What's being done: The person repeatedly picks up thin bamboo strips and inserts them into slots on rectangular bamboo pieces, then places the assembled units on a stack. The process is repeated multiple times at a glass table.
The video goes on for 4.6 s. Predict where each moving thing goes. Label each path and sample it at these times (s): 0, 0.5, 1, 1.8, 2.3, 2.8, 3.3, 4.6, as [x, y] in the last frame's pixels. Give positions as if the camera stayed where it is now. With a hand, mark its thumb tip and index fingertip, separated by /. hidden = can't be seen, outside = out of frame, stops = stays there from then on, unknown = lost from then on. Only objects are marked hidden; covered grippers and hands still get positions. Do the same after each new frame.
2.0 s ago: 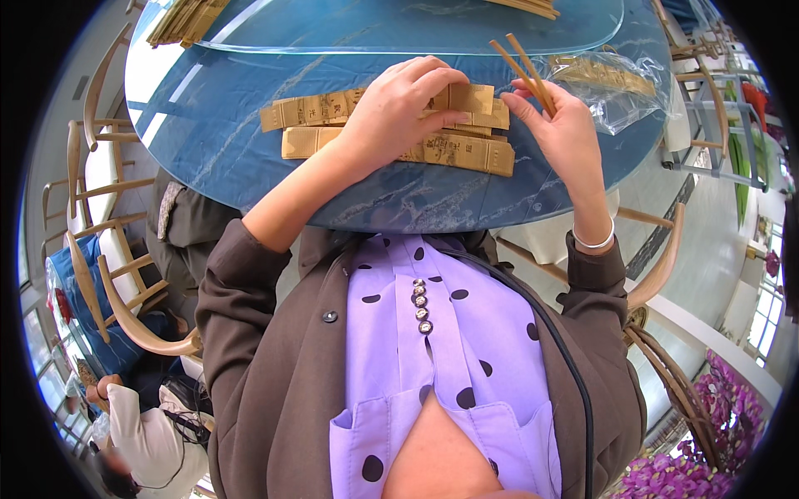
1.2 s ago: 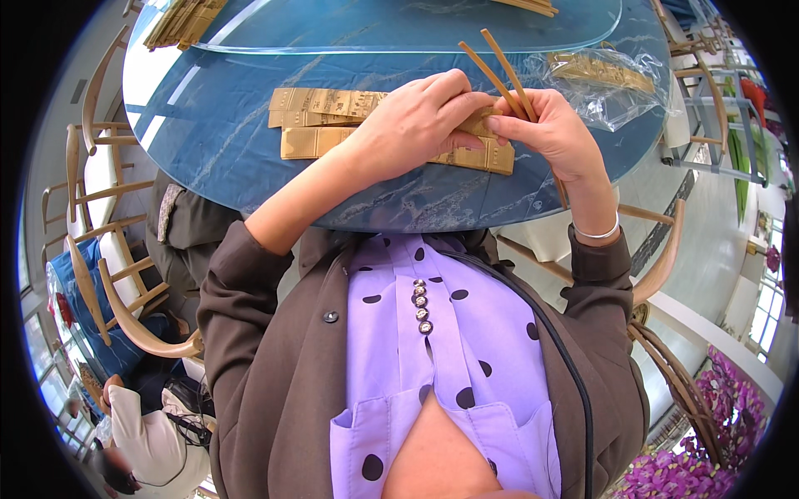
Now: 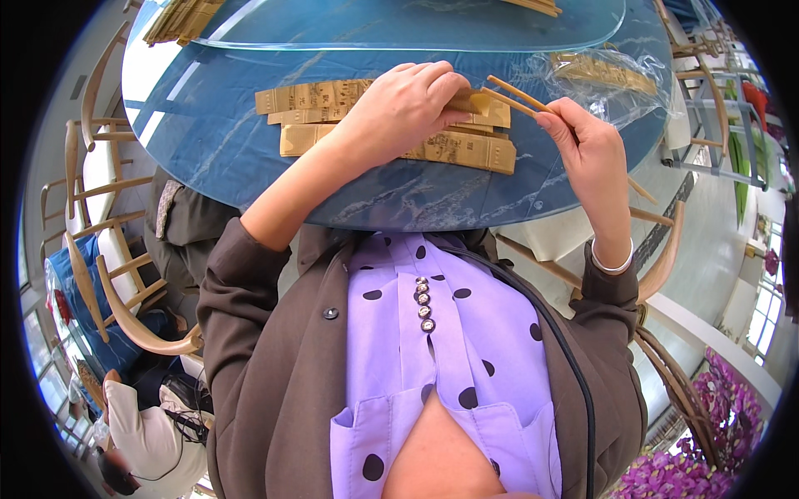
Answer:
gold paper chopstick sleeve: [370, 94] [372, 93] [372, 85] [367, 62] [297, 33] [319, 35] [335, 23] [362, 34]
pair of bamboo chopsticks: [569, 130] [569, 142] [550, 141] [489, 135] [439, 82] [436, 94] [441, 104] [409, 128]
left hand: [467, 117]/[461, 88] [466, 116]/[460, 89] [469, 120]/[467, 77] [427, 85]/[453, 88] [348, 39]/[379, 51] [361, 45]/[401, 58] [397, 55]/[432, 74] [390, 60]/[406, 78]
right hand: [534, 114]/[544, 117] [520, 122]/[532, 125] [503, 120]/[488, 97] [466, 124]/[461, 109] [522, 160]/[519, 126] [505, 173]/[504, 137] [489, 172]/[490, 136] [428, 214]/[420, 186]

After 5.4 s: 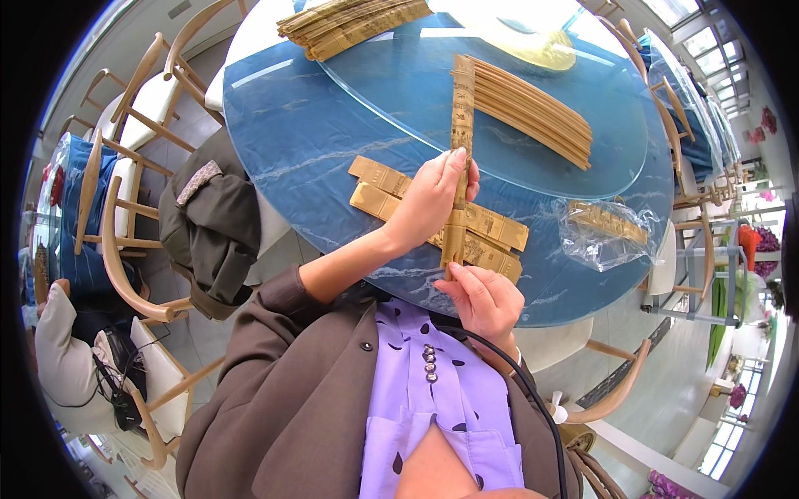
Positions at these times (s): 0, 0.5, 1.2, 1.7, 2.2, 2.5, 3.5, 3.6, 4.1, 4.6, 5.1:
gold paper chopstick sleeve: [461, 143] [457, 156] [459, 164] [471, 153] [474, 157] [462, 149] [355, 6] [352, 6] [359, 6] [351, 9] hidden
pair of bamboo chopsticks: hidden hidden hidden hidden hidden hidden hidden hidden hidden [519, 131] [526, 150]
left hand: [463, 148]/[474, 180] [462, 145]/[473, 177] [464, 154]/[469, 183] [464, 158]/[479, 188] [462, 169]/[464, 201] [460, 169]/[463, 195] [344, 20]/[345, 9] [342, 22]/[342, 12] [344, 23]/[348, 12] [399, 145]/[399, 130] [452, 221]/[455, 209]
right hand: [436, 283]/[451, 266] [445, 273]/[456, 256] [447, 271]/[456, 261] [443, 267]/[453, 249] [435, 267]/[446, 256] [436, 264]/[448, 246] [490, 235]/[496, 227] [495, 235]/[500, 227] [532, 157]/[535, 148] [513, 137]/[523, 131] [510, 139]/[521, 135]

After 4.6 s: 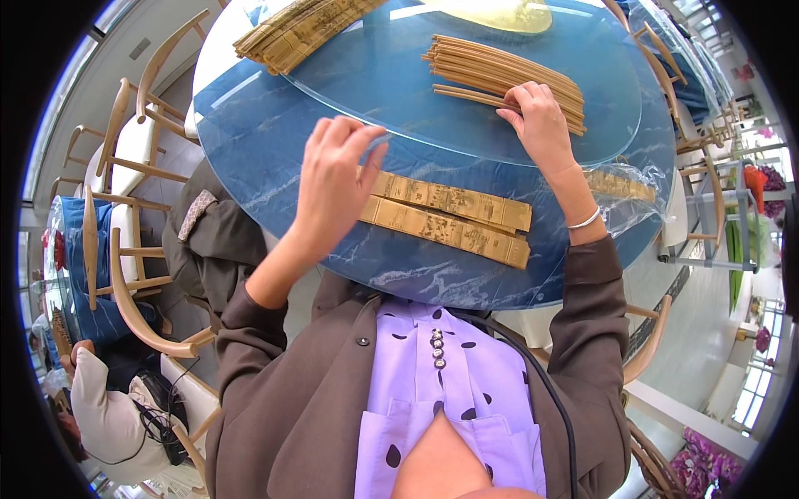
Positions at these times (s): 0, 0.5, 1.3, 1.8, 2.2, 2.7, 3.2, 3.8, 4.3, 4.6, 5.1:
gold paper chopstick sleeve: [437, 196] [437, 196] [432, 195] [439, 194] [437, 195] [442, 193] [451, 184] [440, 190] [441, 186] [449, 181] [451, 183]
pair of bamboo chopsticks: [506, 104] [516, 123] [554, 225] [559, 224] [570, 217] [566, 216] [558, 220] [558, 218] [564, 219] [565, 215] [557, 215]
left hand: [380, 145]/[377, 130] [450, 214]/[450, 202] [503, 219]/[505, 199] [517, 225]/[525, 198] [514, 224]/[527, 194] [514, 230]/[534, 201] [513, 234]/[536, 208] [513, 225]/[519, 197] [513, 213]/[519, 184] [514, 222]/[529, 196] [512, 233]/[533, 204]
right hand: [500, 111]/[510, 103] [497, 114]/[508, 108] [529, 218]/[533, 217] [536, 213]/[530, 218] [544, 208]/[538, 206] [537, 223]/[532, 220] [528, 220]/[527, 220] [532, 209]/[531, 219] [536, 208]/[539, 216] [538, 212]/[529, 207] [528, 220]/[527, 220]

